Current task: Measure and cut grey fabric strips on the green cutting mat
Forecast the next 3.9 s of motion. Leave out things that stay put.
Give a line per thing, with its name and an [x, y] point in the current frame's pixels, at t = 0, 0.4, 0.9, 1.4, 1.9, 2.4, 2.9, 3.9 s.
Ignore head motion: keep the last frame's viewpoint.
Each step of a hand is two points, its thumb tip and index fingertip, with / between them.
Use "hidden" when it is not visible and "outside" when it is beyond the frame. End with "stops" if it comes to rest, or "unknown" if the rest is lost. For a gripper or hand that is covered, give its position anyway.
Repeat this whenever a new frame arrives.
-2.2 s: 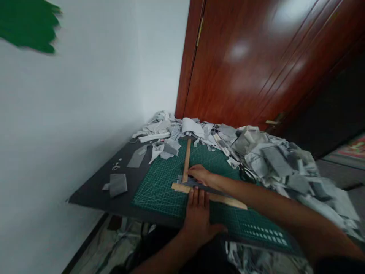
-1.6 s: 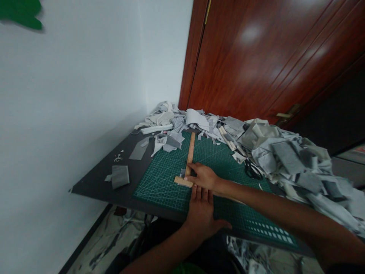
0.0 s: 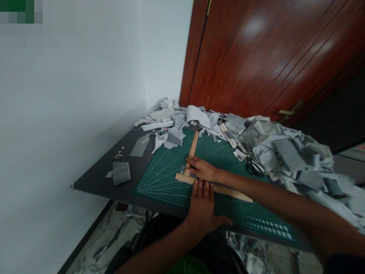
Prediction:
right hand: [188, 170]/[184, 161] [185, 168]/[189, 161] [184, 171]/[186, 163] [184, 171]/[187, 165] [184, 172]/[186, 164] [185, 168]/[188, 164] [175, 167]/[165, 166] [230, 194]/[226, 189]

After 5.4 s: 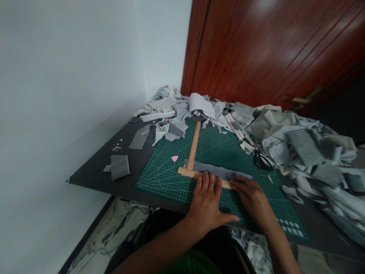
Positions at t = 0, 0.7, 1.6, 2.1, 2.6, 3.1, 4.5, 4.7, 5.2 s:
left hand: [241, 221]/[220, 180] [240, 219]/[219, 180] [240, 217]/[219, 180] [233, 213]/[218, 179] [237, 215]/[219, 180] [227, 204]/[217, 179] stops
right hand: [236, 188]/[230, 183] [236, 187]/[230, 183] [236, 185]/[230, 183] [193, 155]/[196, 161] [207, 145]/[202, 152] [196, 152]/[197, 154] [190, 163]/[189, 150] stops

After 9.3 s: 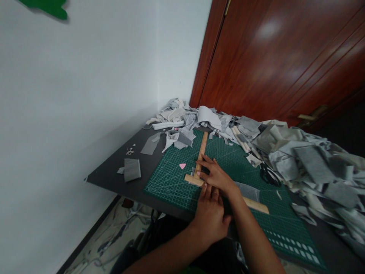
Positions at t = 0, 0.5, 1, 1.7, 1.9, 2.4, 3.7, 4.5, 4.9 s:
left hand: [233, 217]/[220, 190] [233, 217]/[220, 190] [233, 217]/[221, 191] [233, 217]/[221, 191] [233, 217]/[221, 191] [232, 217]/[220, 190] [229, 216]/[229, 186] [184, 166]/[186, 159] [184, 165]/[185, 169]
right hand: [199, 173]/[195, 163] [199, 173]/[195, 163] [199, 174]/[195, 163] [199, 174]/[196, 163] [199, 174]/[196, 162] [198, 173]/[196, 164] [194, 180]/[195, 162] stops

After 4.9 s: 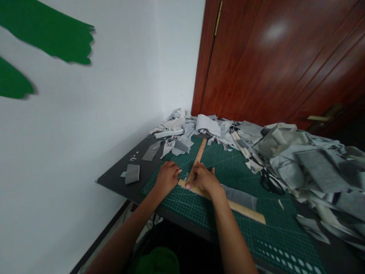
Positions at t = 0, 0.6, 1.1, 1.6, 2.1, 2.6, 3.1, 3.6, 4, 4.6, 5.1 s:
pink triangular tailor's chalk: [180, 171] [185, 173] [186, 176] [187, 177] [187, 177] [186, 177] [187, 177] [187, 177] [188, 171] [179, 165] [176, 167]
left hand: [179, 170]/[180, 174] [185, 170]/[187, 174] [187, 175]/[187, 177] [188, 176]/[189, 180] [188, 178]/[188, 179] [188, 179]/[186, 179] [187, 179]/[186, 180] [187, 176]/[186, 178] [187, 171]/[188, 173] [180, 164]/[180, 166] [191, 185]/[193, 182]

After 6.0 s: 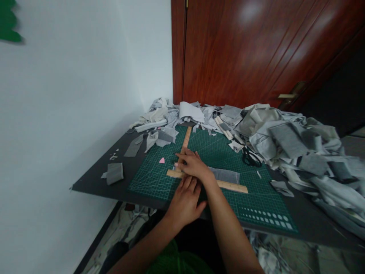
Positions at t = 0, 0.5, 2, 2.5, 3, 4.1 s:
wooden ruler: [184, 148] [198, 140] stops
wooden ruler: [206, 181] [204, 186] [206, 184] [198, 179] [201, 180] [197, 175]
grey fabric strip: [209, 173] [203, 174] [198, 185] [200, 202] [197, 203] [199, 187]
left hand: [205, 202]/[204, 182] [207, 200]/[202, 183] [217, 229]/[214, 206] [210, 211]/[213, 197] [198, 195]/[204, 196] [219, 218]/[207, 185]
right hand: [176, 164]/[176, 155] [189, 156]/[186, 152] [230, 194]/[228, 201] [209, 185]/[209, 183] [214, 193]/[210, 187] [222, 194]/[210, 184]

